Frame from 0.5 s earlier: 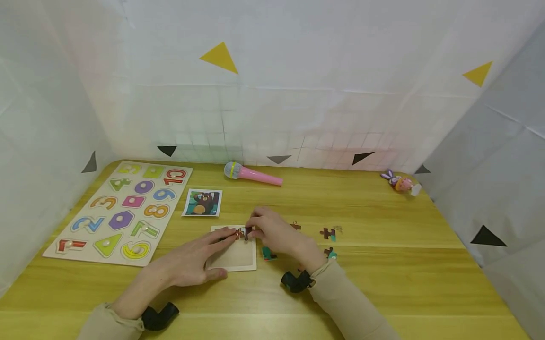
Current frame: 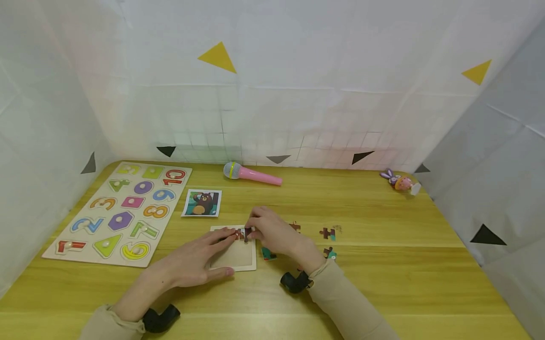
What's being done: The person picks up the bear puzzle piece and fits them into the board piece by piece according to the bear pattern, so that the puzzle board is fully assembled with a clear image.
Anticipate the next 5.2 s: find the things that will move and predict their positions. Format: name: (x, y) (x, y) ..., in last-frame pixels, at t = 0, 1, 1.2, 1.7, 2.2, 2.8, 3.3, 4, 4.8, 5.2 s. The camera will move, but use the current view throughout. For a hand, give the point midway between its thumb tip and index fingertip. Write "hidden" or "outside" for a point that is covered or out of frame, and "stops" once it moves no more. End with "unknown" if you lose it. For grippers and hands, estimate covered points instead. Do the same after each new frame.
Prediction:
right hand: (252, 234) (251, 235) (251, 235) (250, 236) (252, 237) (260, 226) (279, 223) (275, 233) stops

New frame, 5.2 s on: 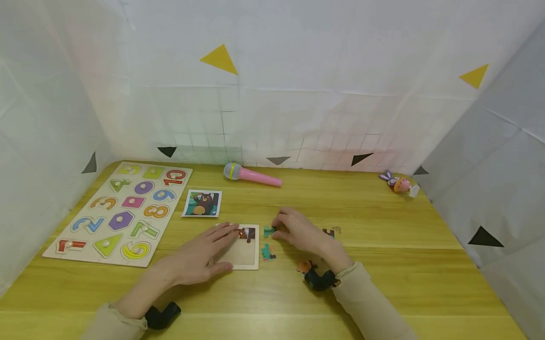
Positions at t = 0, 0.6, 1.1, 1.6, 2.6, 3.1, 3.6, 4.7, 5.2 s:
green and teal puzzle piece: (270, 231) (270, 230) (268, 229) (263, 229) (230, 235) (223, 243) stops
left hand: (242, 248) (226, 248) stops
right hand: (277, 232) (278, 229) (275, 229) (270, 230) (238, 237) (230, 244) stops

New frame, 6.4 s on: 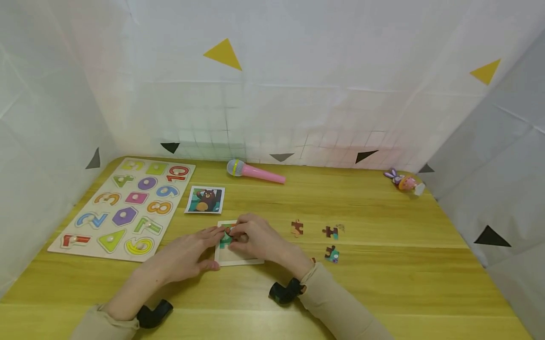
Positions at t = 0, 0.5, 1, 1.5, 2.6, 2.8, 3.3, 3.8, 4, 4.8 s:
right hand: (234, 243) (234, 244) (234, 243) (236, 239) (275, 222) (290, 220) (305, 222) (304, 230) stops

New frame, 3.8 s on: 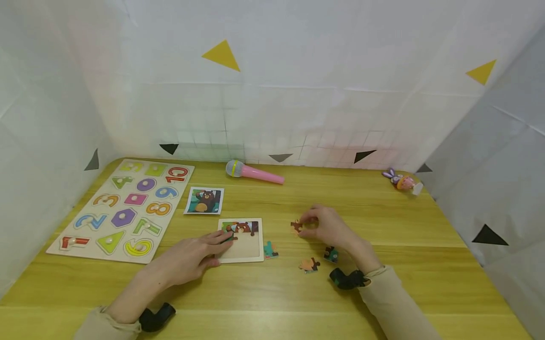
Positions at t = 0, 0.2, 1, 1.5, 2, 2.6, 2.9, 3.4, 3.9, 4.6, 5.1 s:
brown and orange center puzzle piece: (296, 227) (296, 227) (296, 226) (295, 226) (294, 226) (292, 226) (291, 226) (291, 226) (267, 226) (244, 232) (240, 238)
right hand: (304, 230) (303, 231) (303, 229) (303, 228) (303, 226) (302, 226) (301, 225) (301, 224) (275, 225) (253, 229) (251, 236)

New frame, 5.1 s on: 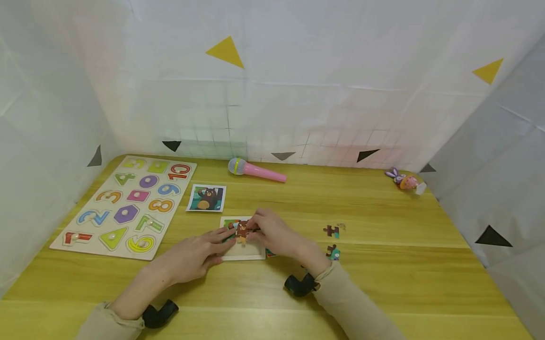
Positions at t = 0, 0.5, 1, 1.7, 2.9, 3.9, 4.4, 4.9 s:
right hand: (253, 234) (252, 235) (251, 236) (249, 234) (253, 231) (260, 225) (280, 220) (315, 222)

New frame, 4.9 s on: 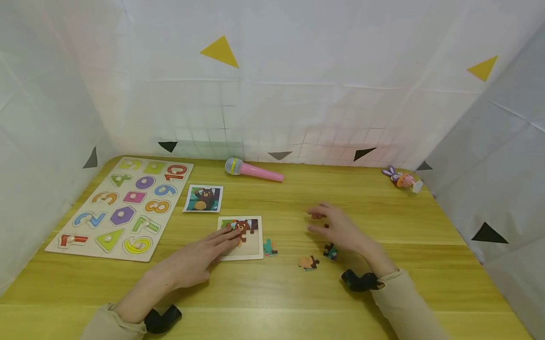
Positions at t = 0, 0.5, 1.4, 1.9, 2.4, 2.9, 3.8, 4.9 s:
brown and teal edge puzzle piece: (329, 230) (329, 230) (329, 230) (329, 229) (329, 230) (329, 229) (323, 226) (287, 220)
right hand: (312, 221) (333, 226) (337, 231) (338, 231) (338, 231) (338, 230) (333, 226) (296, 222)

